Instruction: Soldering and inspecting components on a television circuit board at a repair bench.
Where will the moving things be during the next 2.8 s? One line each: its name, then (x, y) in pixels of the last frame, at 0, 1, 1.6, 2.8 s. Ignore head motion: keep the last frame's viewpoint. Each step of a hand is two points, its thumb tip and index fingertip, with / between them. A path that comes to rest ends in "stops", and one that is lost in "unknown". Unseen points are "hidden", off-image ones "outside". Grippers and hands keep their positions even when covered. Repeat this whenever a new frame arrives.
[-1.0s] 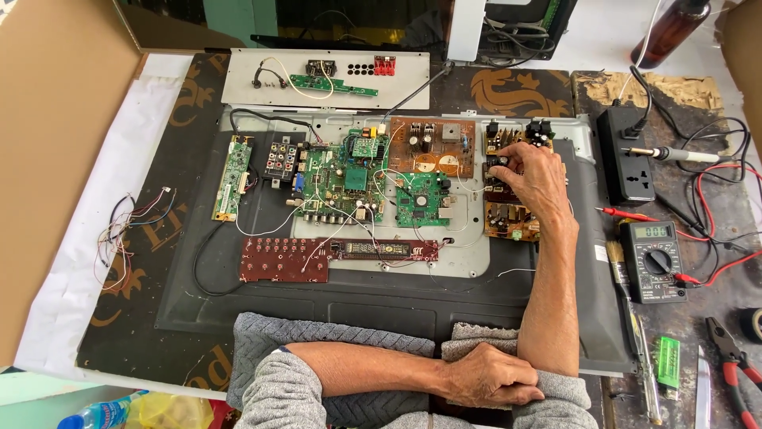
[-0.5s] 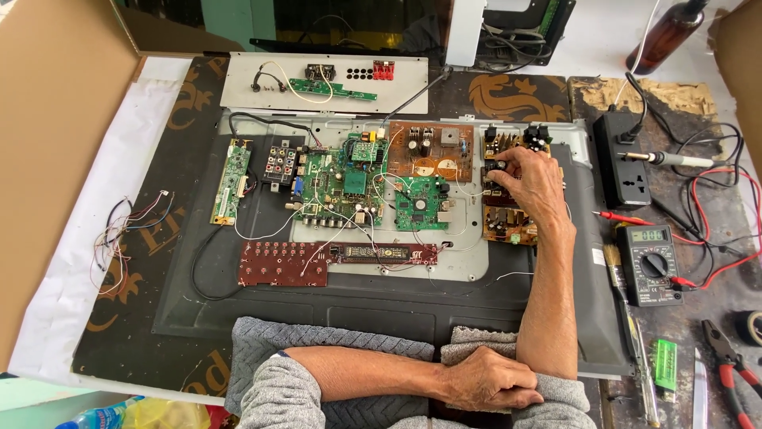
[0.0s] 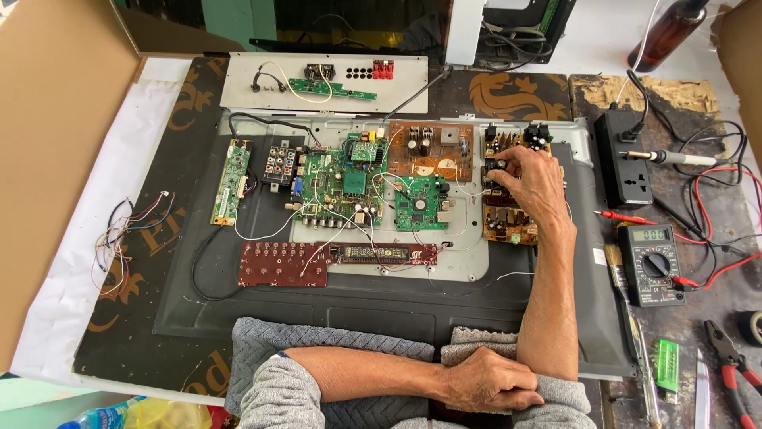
right hand: (486, 174)/(498, 164) (652, 157)/(651, 153) (641, 160)/(641, 160) (638, 157)/(639, 163)

